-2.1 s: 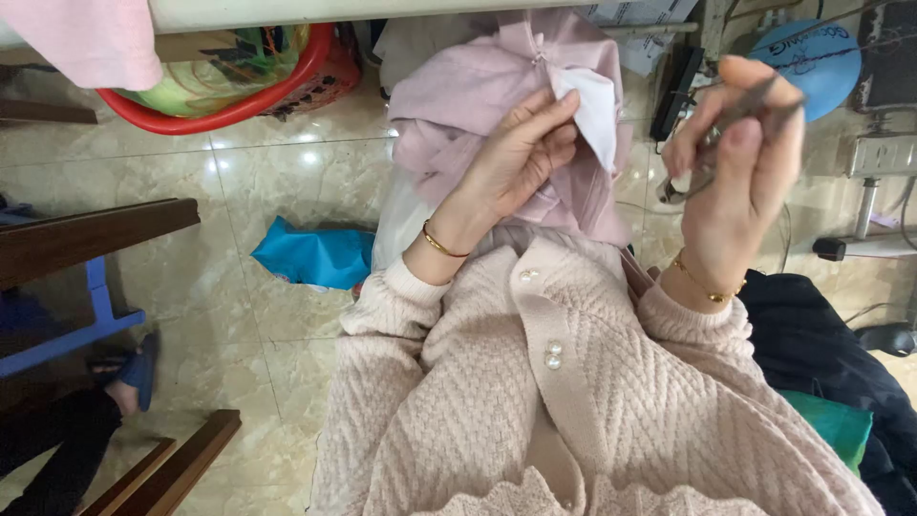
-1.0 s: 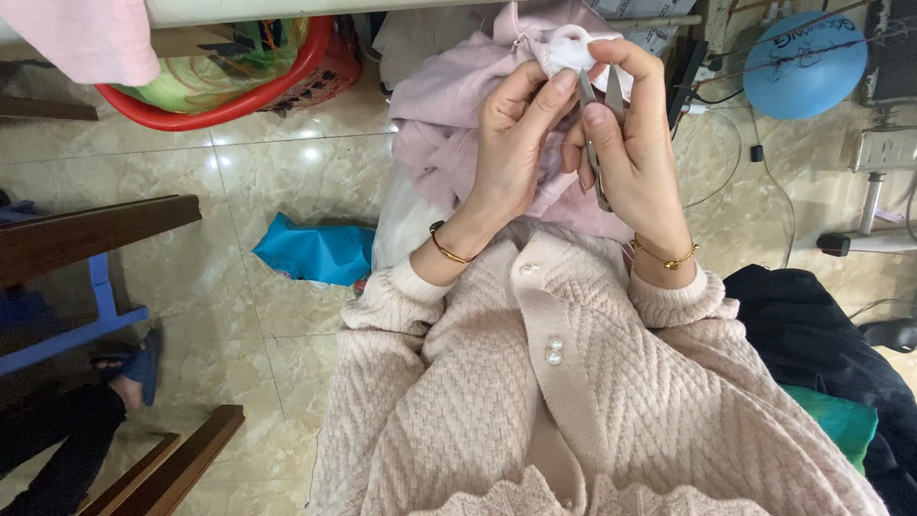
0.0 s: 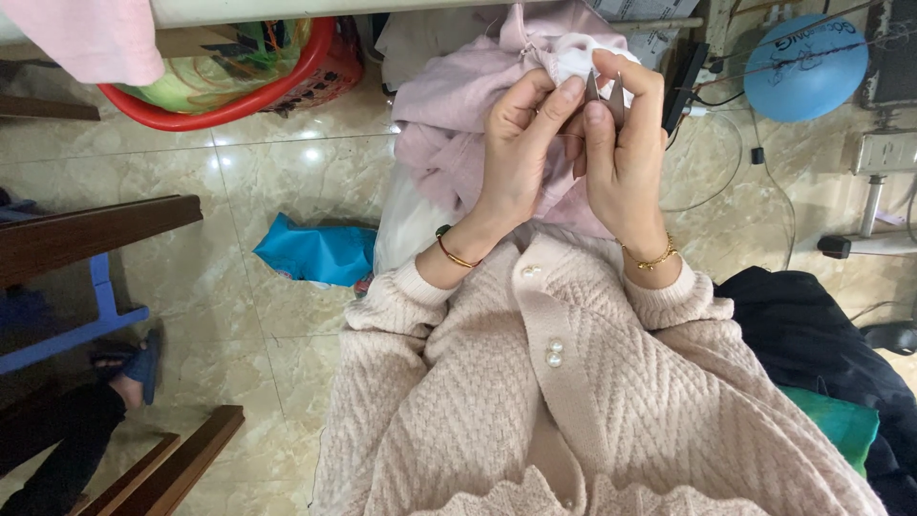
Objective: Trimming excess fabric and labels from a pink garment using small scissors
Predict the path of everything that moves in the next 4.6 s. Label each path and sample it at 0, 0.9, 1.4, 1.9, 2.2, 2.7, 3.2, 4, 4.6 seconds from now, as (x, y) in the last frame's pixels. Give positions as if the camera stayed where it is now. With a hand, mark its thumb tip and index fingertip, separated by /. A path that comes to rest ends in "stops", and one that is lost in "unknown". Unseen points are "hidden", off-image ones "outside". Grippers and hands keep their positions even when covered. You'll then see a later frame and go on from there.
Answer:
small metal thread scissors: (605, 109) (599, 101) (601, 104) (600, 103) (600, 103) (601, 106) (606, 128) (608, 128) (645, 124)
left hand: (574, 85)/(575, 109) (568, 71)/(574, 43) (570, 71)/(579, 64) (570, 75)/(577, 71) (578, 76)/(584, 78) (580, 80)/(586, 89) (582, 80)/(601, 71) (585, 85)/(596, 72) (561, 75)/(576, 83)
right hand: (597, 102)/(599, 67) (593, 91)/(591, 55) (596, 92)/(594, 58) (595, 90)/(592, 57) (598, 91)/(592, 55) (598, 93)/(597, 59) (611, 94)/(597, 69) (614, 89)/(599, 58) (673, 87)/(640, 63)

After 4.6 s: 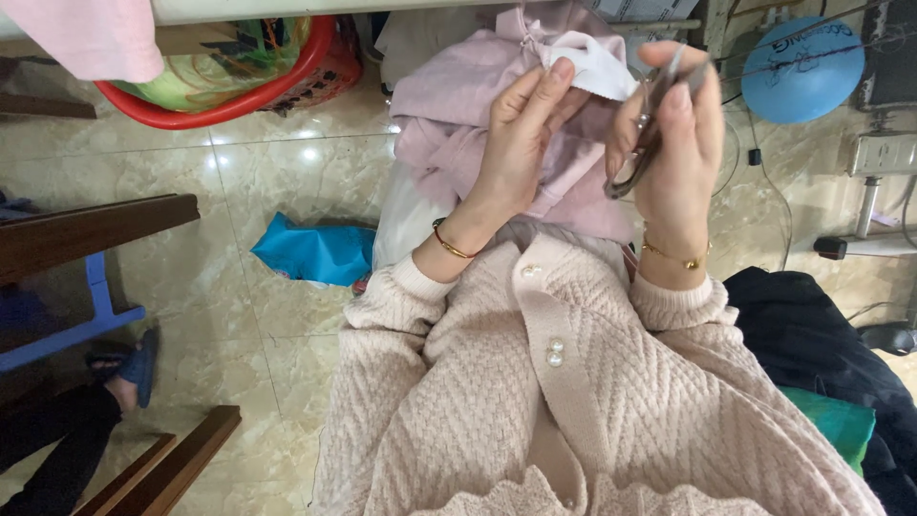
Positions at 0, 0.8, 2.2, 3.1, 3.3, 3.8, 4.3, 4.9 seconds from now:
small metal thread scissors: (648, 123) (641, 107) (639, 106) (627, 103) (631, 99) (634, 103) (660, 82) (661, 86)
left hand: (563, 74)/(578, 82) (572, 72)/(568, 106) (576, 73)/(554, 113) (573, 67)/(567, 102) (581, 74)/(597, 78) (587, 81)/(596, 76) (587, 78)/(591, 82) (584, 80)/(596, 74)
right hand: (676, 86)/(642, 63) (599, 96)/(630, 91) (588, 116)/(615, 87) (572, 114)/(616, 61) (612, 64)/(611, 77) (603, 76)/(599, 82) (624, 60)/(620, 70) (642, 59)/(617, 62)

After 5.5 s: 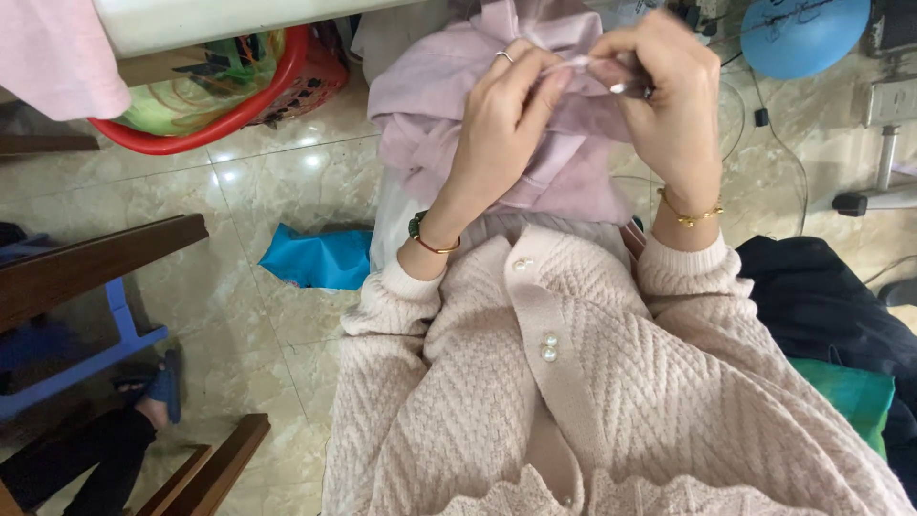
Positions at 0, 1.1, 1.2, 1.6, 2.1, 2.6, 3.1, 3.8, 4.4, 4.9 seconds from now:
pink garment with white lining: (456, 95) (449, 100) (448, 99) (449, 97) (448, 97) (436, 96) (436, 96) (439, 96) (450, 95) (455, 96)
small metal thread scissors: (633, 89) (618, 110) (616, 109) (635, 101) (629, 101) (610, 97) (573, 114) (674, 83) (627, 85) (626, 97)
left hand: (563, 73)/(565, 78) (565, 71)/(566, 78) (561, 69)/(568, 71) (558, 69)/(569, 56) (556, 69)/(568, 60) (527, 51)/(543, 41) (534, 52)/(550, 40) (532, 54)/(548, 42) (563, 80)/(549, 51) (549, 71)/(569, 92)
right hand: (587, 50)/(594, 61) (592, 63)/(610, 69) (587, 62)/(604, 71) (577, 59)/(592, 58) (574, 58)/(590, 62) (556, 84)/(568, 27) (556, 86)/(559, 39) (628, 62)/(661, 23) (581, 46)/(598, 60) (604, 74)/(609, 72)

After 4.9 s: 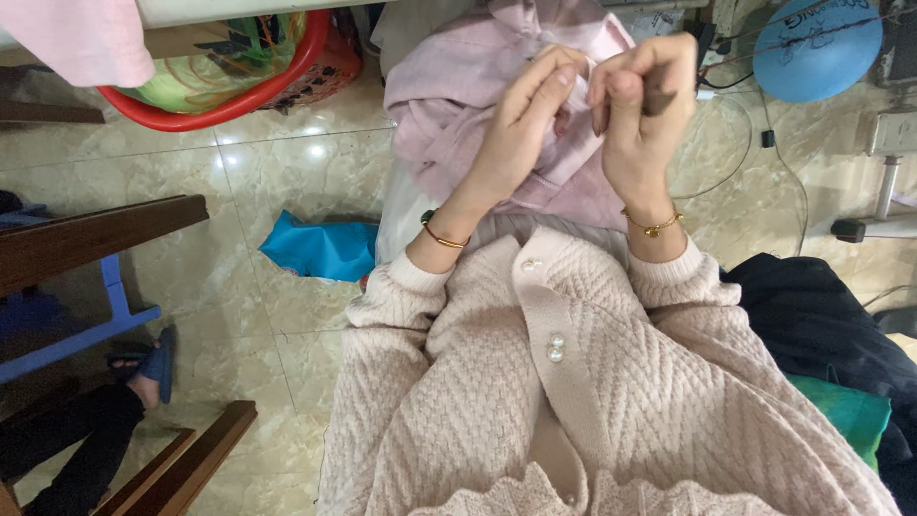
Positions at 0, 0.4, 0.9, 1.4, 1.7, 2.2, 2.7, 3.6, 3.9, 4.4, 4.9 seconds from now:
pink garment with white lining: (476, 92) (469, 93) (457, 92) (472, 90) (460, 91) (460, 87) (467, 88) (469, 87) (470, 88) (469, 89) (543, 112)
small metal thread scissors: (648, 100) (662, 103) (636, 100) (616, 138) (641, 105) (643, 91) (604, 92) (657, 63) (682, 72) (659, 71) (684, 84)
left hand: (571, 71)/(589, 93) (550, 66)/(575, 81) (582, 74)/(567, 76) (592, 87)/(598, 94) (567, 70)/(547, 128) (556, 49)/(577, 30) (557, 59)/(563, 76) (561, 66)/(587, 57) (558, 59)/(590, 61) (569, 62)/(592, 74) (518, 36)/(545, 37)
right hand: (627, 76)/(630, 74) (651, 73)/(649, 78) (623, 80)/(617, 86) (611, 66)/(617, 115) (653, 66)/(633, 75) (661, 75)/(637, 29) (597, 85)/(600, 44) (610, 38)/(626, 55) (640, 36)/(652, 56) (624, 47)/(626, 59) (669, 64)/(632, 65)

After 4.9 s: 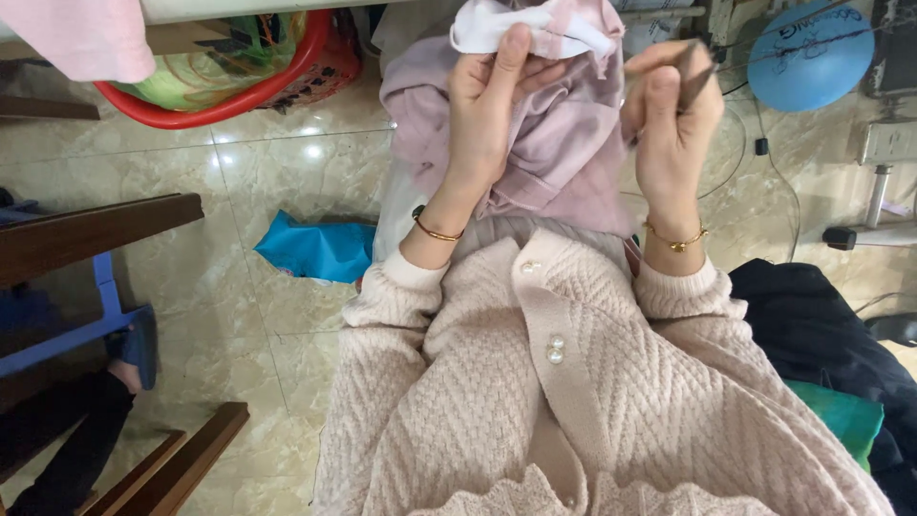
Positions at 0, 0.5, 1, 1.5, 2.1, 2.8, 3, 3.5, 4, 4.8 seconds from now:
pink garment with white lining: (545, 115) (549, 122) (548, 121) (552, 121) (543, 121) (476, 96) (469, 93) (448, 94) (466, 92) (453, 95)
small metal thread scissors: (685, 89) (628, 102) (649, 92) (621, 101) (632, 109) (644, 69) (626, 89) (622, 132) (633, 133) (645, 77)
left hand: (522, 38)/(548, 41) (554, 51)/(577, 48) (546, 46)/(569, 41) (550, 53)/(565, 48) (549, 54)/(564, 74) (568, 64)/(572, 89) (554, 61)/(559, 86) (520, 43)/(535, 50) (557, 41)/(587, 45) (545, 40)/(560, 25)
right hand: (671, 69)/(634, 69) (575, 63)/(586, 70) (615, 53)/(619, 15) (585, 49)/(595, 52) (596, 65)/(605, 79) (606, 40)/(608, 58) (594, 68)/(596, 81) (547, 124)/(599, 83) (631, 75)/(630, 77) (656, 60)/(641, 16)

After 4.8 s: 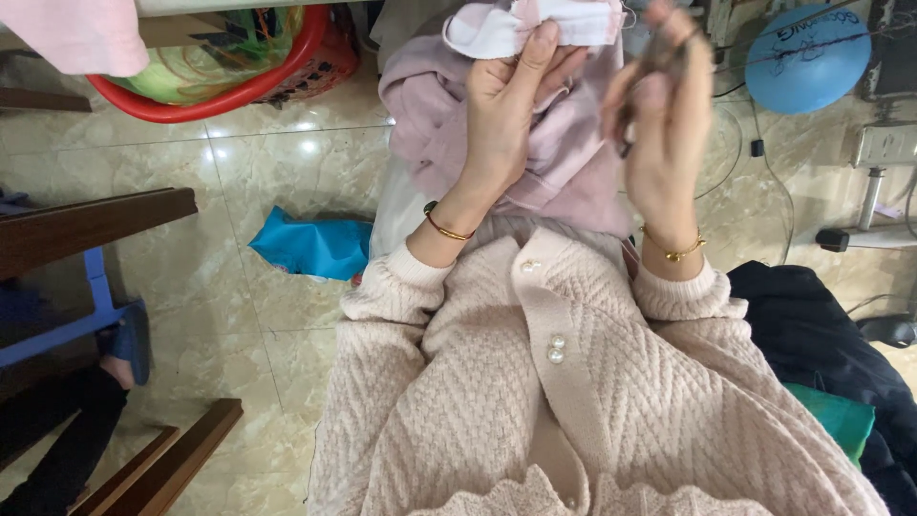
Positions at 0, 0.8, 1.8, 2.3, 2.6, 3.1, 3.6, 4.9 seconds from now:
pink garment with white lining: (453, 95) (461, 95) (472, 93) (479, 92) (485, 91) (484, 89) (481, 92) (464, 96)
small metal thread scissors: (648, 80) (598, 85) (629, 113) (661, 94) (677, 75) (651, 74) (623, 61) (614, 90)
left hand: (547, 41)/(562, 26) (546, 43)/(553, 48) (569, 54)/(598, 30) (576, 59)/(593, 72) (588, 63)/(619, 59) (575, 55)/(586, 86) (573, 61)/(591, 51) (572, 49)/(584, 59)
right hand: (658, 63)/(645, 19) (592, 75)/(603, 35) (634, 67)/(617, 39) (610, 52)/(622, 49) (651, 34)/(653, 47) (662, 68)/(639, 66) (613, 63)/(623, 77) (610, 93)/(618, 113)

